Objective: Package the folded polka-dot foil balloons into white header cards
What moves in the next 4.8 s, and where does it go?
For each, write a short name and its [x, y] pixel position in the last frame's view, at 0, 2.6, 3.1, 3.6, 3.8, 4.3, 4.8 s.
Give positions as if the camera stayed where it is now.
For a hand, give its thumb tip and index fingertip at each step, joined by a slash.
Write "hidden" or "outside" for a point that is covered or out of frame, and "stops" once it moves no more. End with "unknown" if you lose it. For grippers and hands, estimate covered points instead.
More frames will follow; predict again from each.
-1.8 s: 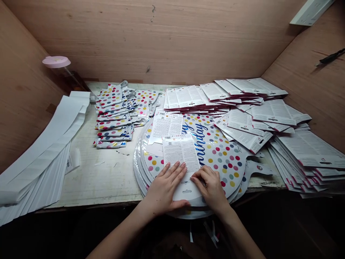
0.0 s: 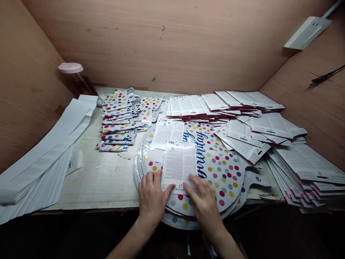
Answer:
white header card: [168, 134] hidden hidden [69, 169] [80, 172] [112, 175] [139, 178]
folded polka-dot foil balloon: hidden hidden [103, 101] [129, 162] [144, 172] [144, 192] hidden
right hand: [194, 192]/[185, 182] [125, 135]/[128, 148] [106, 107]/[106, 107] [145, 180]/[120, 170] [146, 191]/[128, 178] [139, 237]/[132, 202] [152, 217]/[135, 209]

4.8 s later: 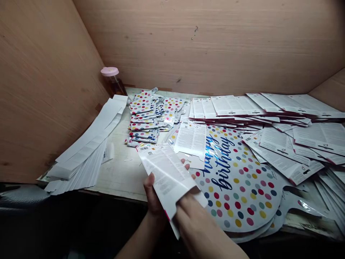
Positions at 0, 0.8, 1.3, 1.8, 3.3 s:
white header card: [168, 178] [181, 170] [182, 172] [189, 175] hidden
left hand: [155, 174]/[179, 165] [180, 174]/[162, 155] [181, 176]/[164, 154] [182, 180]/[180, 163] [187, 154]/[178, 146]
right hand: [177, 219]/[162, 207] [200, 185]/[197, 185] [197, 182]/[197, 186] [202, 225]/[201, 212] [221, 127]/[219, 120]

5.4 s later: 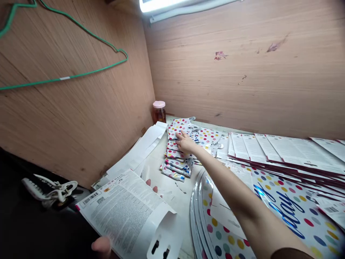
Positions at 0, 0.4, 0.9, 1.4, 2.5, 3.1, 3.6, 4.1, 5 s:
white header card: hidden hidden hidden [165, 194] [245, 257] [253, 253] [250, 250] [253, 249] outside
folded polka-dot foil balloon: [178, 132] [177, 131] [179, 131] [215, 225] hidden hidden hidden hidden hidden
right hand: [175, 145]/[175, 142] [175, 141]/[175, 136] [176, 139]/[176, 134] [240, 256]/[216, 233] unknown

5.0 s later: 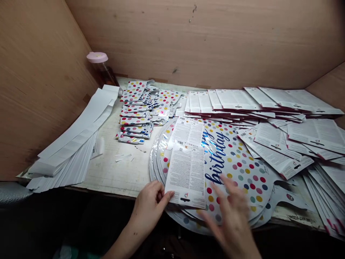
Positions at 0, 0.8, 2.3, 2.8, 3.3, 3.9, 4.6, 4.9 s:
white header card: [188, 132] [188, 140] hidden hidden [43, 144] [90, 160] [188, 182] [191, 166]
folded polka-dot foil balloon: hidden hidden [120, 85] [127, 89] [115, 156] [165, 176] hidden hidden
left hand: [175, 193]/[167, 201] [175, 153]/[168, 150] unknown
right hand: [208, 205]/[215, 185] [206, 142]/[202, 138] [132, 116]/[138, 131] [124, 100]/[124, 94] [165, 167]/[147, 162] [192, 181]/[176, 163] [182, 197]/[171, 178] [216, 192]/[207, 186]

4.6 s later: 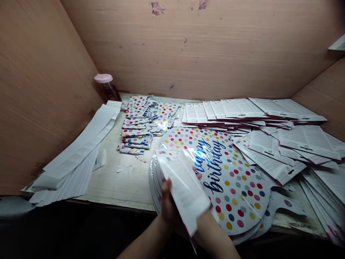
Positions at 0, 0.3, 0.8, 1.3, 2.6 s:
white header card: [183, 189] [186, 175] [186, 176] [188, 177] [186, 199]
left hand: [169, 177]/[194, 172] [180, 174]/[167, 153] [196, 231]/[194, 183] [194, 233]/[194, 186] [171, 232]/[186, 224]
right hand: [182, 206]/[171, 188] [214, 201]/[205, 194] [203, 188]/[200, 190] [205, 202]/[203, 208] outside/[260, 239]

